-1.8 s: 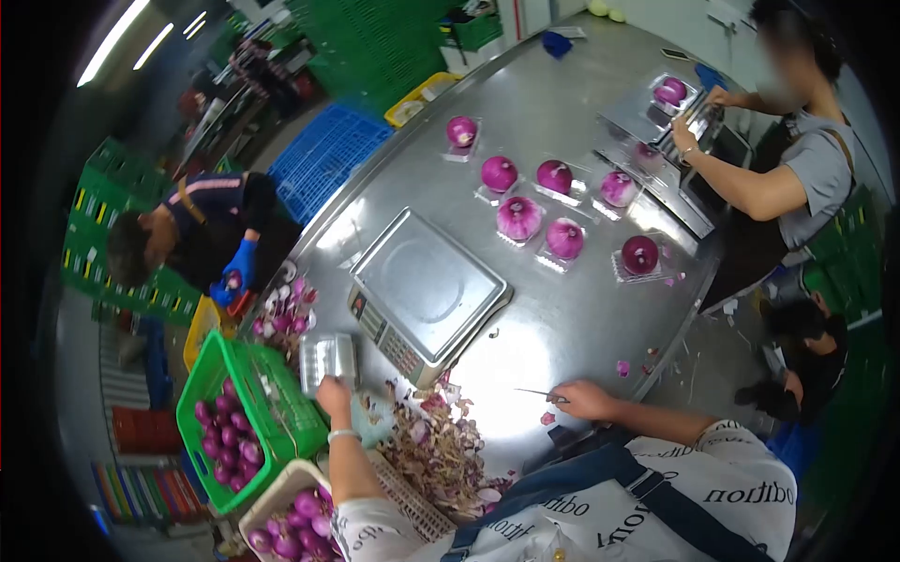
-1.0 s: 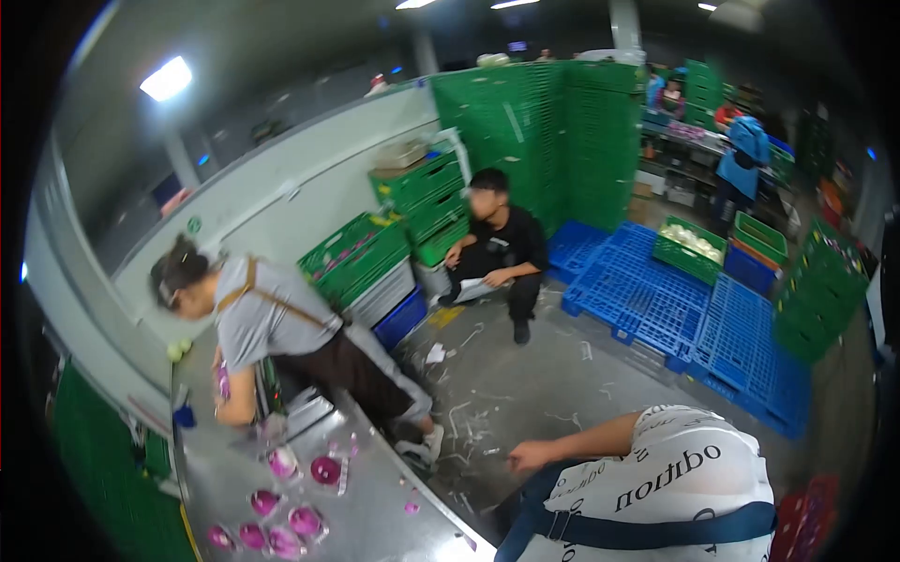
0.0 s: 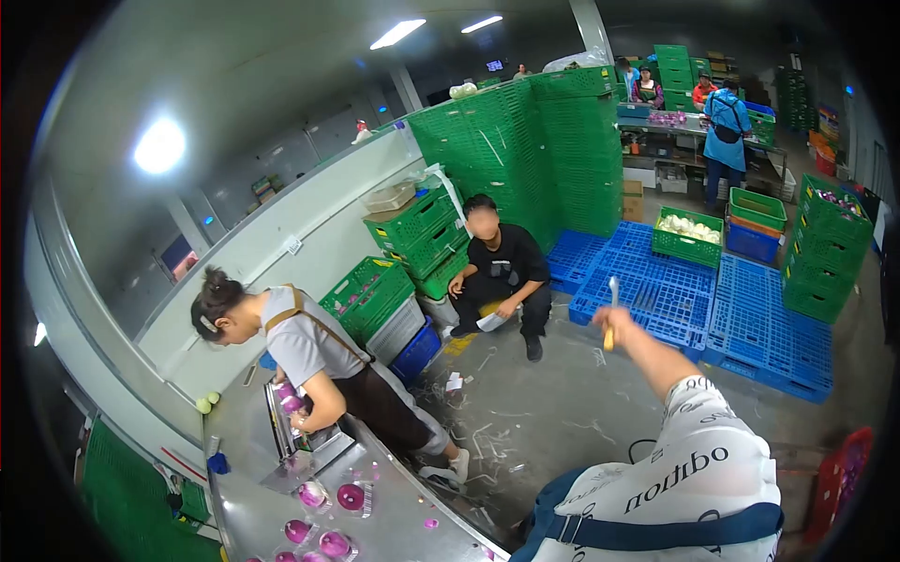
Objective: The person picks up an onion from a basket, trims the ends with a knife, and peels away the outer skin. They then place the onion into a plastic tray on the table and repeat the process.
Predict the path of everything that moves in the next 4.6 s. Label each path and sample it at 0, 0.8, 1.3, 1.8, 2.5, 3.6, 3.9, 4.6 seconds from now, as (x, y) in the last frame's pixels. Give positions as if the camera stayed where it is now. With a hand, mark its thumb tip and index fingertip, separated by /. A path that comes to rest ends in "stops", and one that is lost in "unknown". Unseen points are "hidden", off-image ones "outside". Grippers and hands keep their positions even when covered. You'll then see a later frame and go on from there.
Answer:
paring knife with yellow handle: (612, 311) (515, 511) (514, 510) (513, 510) (456, 558) outside outside outside
left hand: (501, 500)/(498, 499) (508, 524)/(503, 526) outside outside unknown
right hand: (598, 316)/(595, 316) (530, 511)/(528, 506) (534, 510)/(541, 508) (527, 507)/(525, 502) (469, 546)/(469, 553) outside outside outside

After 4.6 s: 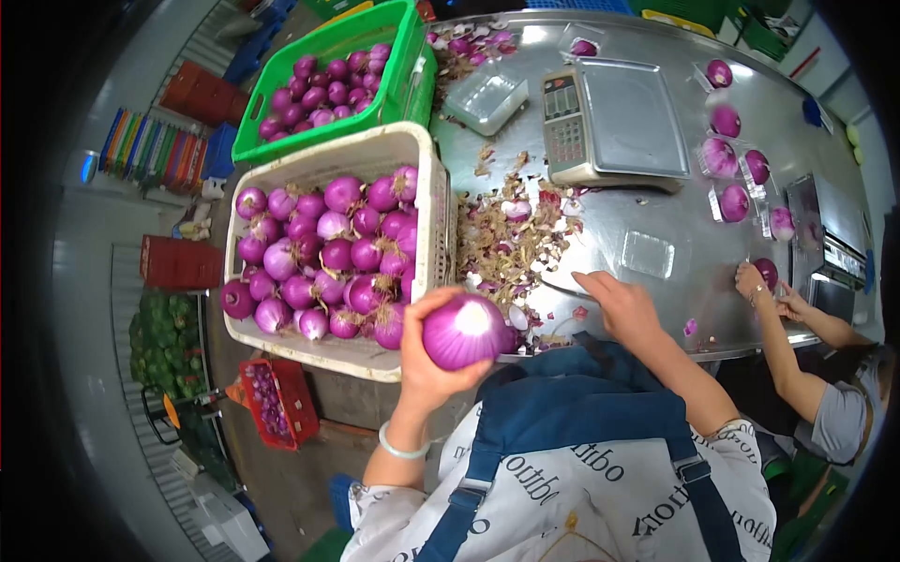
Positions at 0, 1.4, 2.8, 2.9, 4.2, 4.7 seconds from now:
paring knife with yellow handle: (567, 291) (592, 297) (682, 137) (693, 139) (675, 243) (656, 246)
red onion: (464, 332) (492, 300) (624, 135) (624, 135) (648, 249) (637, 246)
left hand: (495, 358)/(455, 293) (531, 333)/(477, 272) (587, 288)/(583, 261) (587, 291)/(585, 266) (580, 318)/(583, 293) (286, 271)/(269, 246)
right hand: (597, 304)/(577, 276) (572, 328)/(575, 281) (658, 153)/(677, 136) (667, 156)/(683, 144) (656, 243)/(662, 245) (640, 268)/(646, 248)

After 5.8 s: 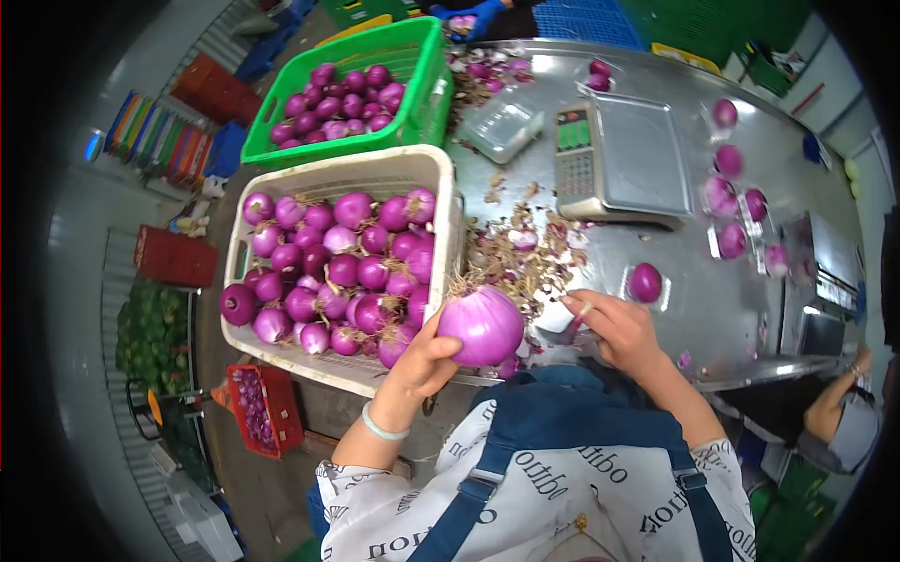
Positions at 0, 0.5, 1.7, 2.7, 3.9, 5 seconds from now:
paring knife with yellow handle: (574, 325) (537, 357) (594, 317) (565, 289) (695, 191) (590, 302)
red onion: (481, 326) (521, 372) (521, 336) (501, 328) (643, 181) (584, 326)
left hand: (455, 343)/(476, 292) (529, 401)/(526, 326) (496, 351)/(530, 307) (541, 352)/(481, 294) (567, 318)/(564, 287) (339, 301)/(326, 284)
right hand: (593, 322)/(570, 303) (582, 335)/(558, 313) (554, 337)/(558, 310) (546, 360)/(550, 289) (669, 198)/(687, 186) (589, 340)/(591, 309)

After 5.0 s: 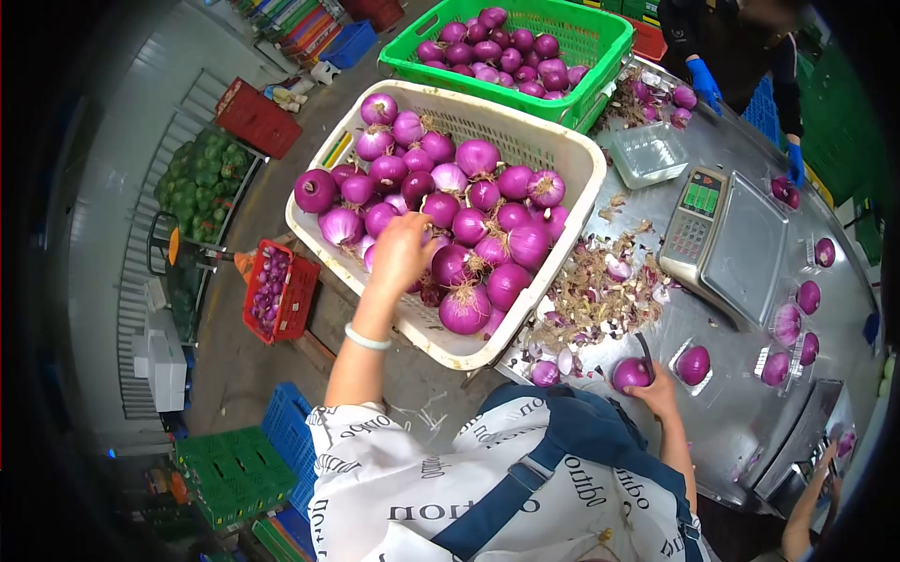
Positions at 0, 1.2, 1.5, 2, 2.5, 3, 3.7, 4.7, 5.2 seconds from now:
paring knife with yellow handle: (647, 357) (630, 374) (605, 376) (647, 363) (625, 378) (622, 366) (653, 356) (683, 449) (738, 399)
red onion: (420, 244) (610, 352) (638, 395) (618, 359) (627, 346) (646, 378) (650, 379) (740, 425) (749, 405)
left hand: (436, 240)/(431, 218) (571, 353)/(581, 299) (594, 403)/(607, 342) (592, 368)/(586, 307) (558, 321)/(607, 313) (589, 373)/(612, 330) (610, 359)/(611, 315) (694, 397)/(710, 363) (695, 388)/(716, 365)
right hand: (628, 390)/(644, 363) (651, 365)/(646, 332) (641, 376)/(633, 345) (604, 382)/(627, 344) (609, 380)/(634, 348) (648, 375)/(651, 345) (626, 382)/(654, 342) (709, 425)/(702, 412) (717, 395)/(730, 394)

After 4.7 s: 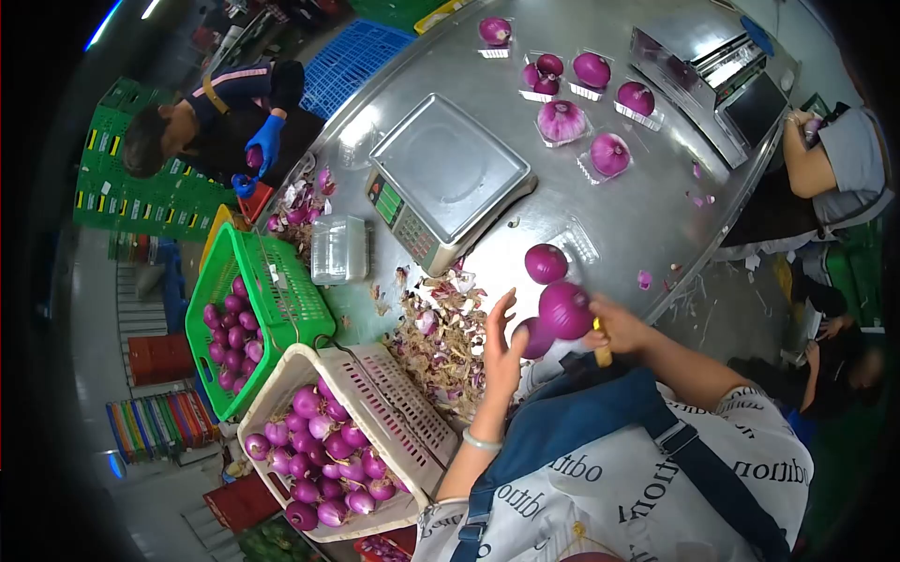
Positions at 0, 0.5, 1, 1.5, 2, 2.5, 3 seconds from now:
paring knife with yellow handle: (600, 341) (594, 222) (577, 234) (571, 251) (565, 268) (540, 292) (515, 315)
clear plastic tray: (565, 256) (565, 256) (565, 256) (604, 247) (668, 192) stops
clear plastic tray: hidden hidden hidden hidden hidden (334, 247) (385, 273)
red onion: (546, 263) (551, 260) (537, 271) (603, 242) (663, 189) stops
red onion: (565, 309) (581, 246) (567, 253) (631, 217) (689, 180) stops
left hand: (532, 330)/(507, 295) (563, 276)/(545, 246) (547, 282)/(520, 255) (565, 267)/(547, 250) (359, 261)/(344, 257) (350, 262)/(343, 263) (392, 263)/(391, 257)
right hand: (586, 302)/(571, 302) (575, 257)/(586, 230) (568, 261)/(577, 231) (626, 226)/(639, 201) (577, 286)/(571, 269) (537, 359)/(518, 326) (541, 357)/(529, 327)

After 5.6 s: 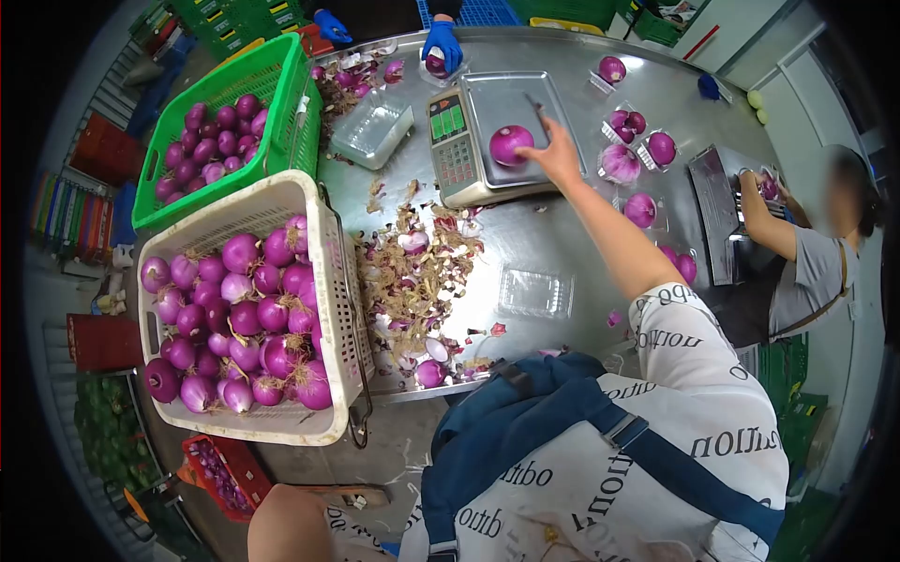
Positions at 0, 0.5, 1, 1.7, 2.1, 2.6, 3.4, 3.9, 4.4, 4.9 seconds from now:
paring knife with yellow handle: hidden hidden hidden (556, 297) (547, 279) (534, 326) (513, 323) (413, 338) (413, 366) (458, 329)
red onion: hidden hidden hidden (526, 294) (535, 298) (511, 282) stops
red onion: hidden hidden hidden hidden hidden hidden (235, 314) (315, 365) (398, 387) (364, 377)

